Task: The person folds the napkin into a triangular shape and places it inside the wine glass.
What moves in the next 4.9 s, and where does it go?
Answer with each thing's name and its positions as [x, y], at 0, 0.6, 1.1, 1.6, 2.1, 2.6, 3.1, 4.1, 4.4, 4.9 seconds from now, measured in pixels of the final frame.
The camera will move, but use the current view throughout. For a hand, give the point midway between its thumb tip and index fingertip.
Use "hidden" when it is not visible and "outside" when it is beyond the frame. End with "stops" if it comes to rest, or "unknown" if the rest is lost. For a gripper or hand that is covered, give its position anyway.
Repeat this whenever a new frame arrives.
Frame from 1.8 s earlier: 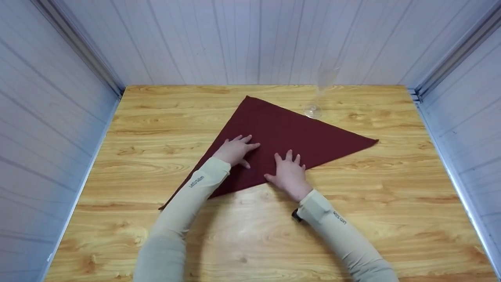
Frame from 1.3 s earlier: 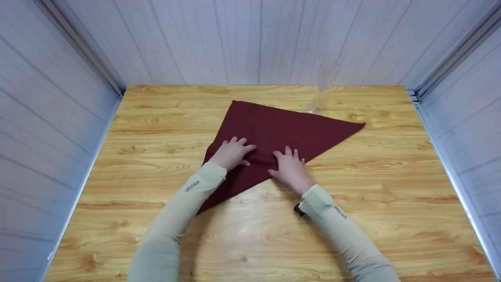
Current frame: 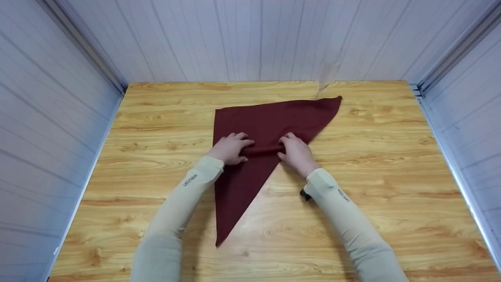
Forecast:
dark red cloth napkin: [258, 145] [258, 147] [260, 148] [260, 147] [260, 148] [257, 152] [257, 151] [257, 155] stops
left hand: [248, 149] [252, 157] [253, 158] [252, 151] [250, 150] [251, 155] [251, 151] [251, 151] [251, 161] [248, 147]
right hand: [276, 147] [275, 144] [263, 159] [261, 163] [262, 161] [266, 158] [267, 156] [261, 178] [270, 177] [275, 179]

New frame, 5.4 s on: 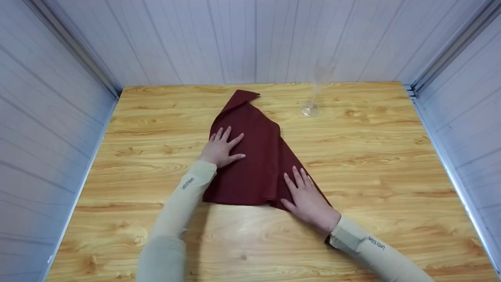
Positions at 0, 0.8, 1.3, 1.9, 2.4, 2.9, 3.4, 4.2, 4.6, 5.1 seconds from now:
dark red cloth napkin: [256, 162] [265, 161] [272, 162] [272, 162] [279, 159] [279, 157] [277, 157] [277, 155] stops
left hand: [241, 144] [240, 151] [246, 160] unknown
right hand: [280, 185] [299, 164] [306, 158] [288, 175] [299, 164] [301, 164] [302, 164] [321, 151] [311, 158] [305, 160]

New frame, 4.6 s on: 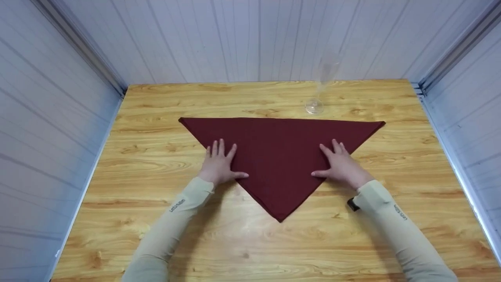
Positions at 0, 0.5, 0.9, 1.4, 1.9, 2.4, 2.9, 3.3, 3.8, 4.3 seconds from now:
right hand: [314, 157] [309, 159] [305, 162] [300, 168] [302, 168] [304, 175] [295, 189] [287, 199] [285, 202] [283, 202]

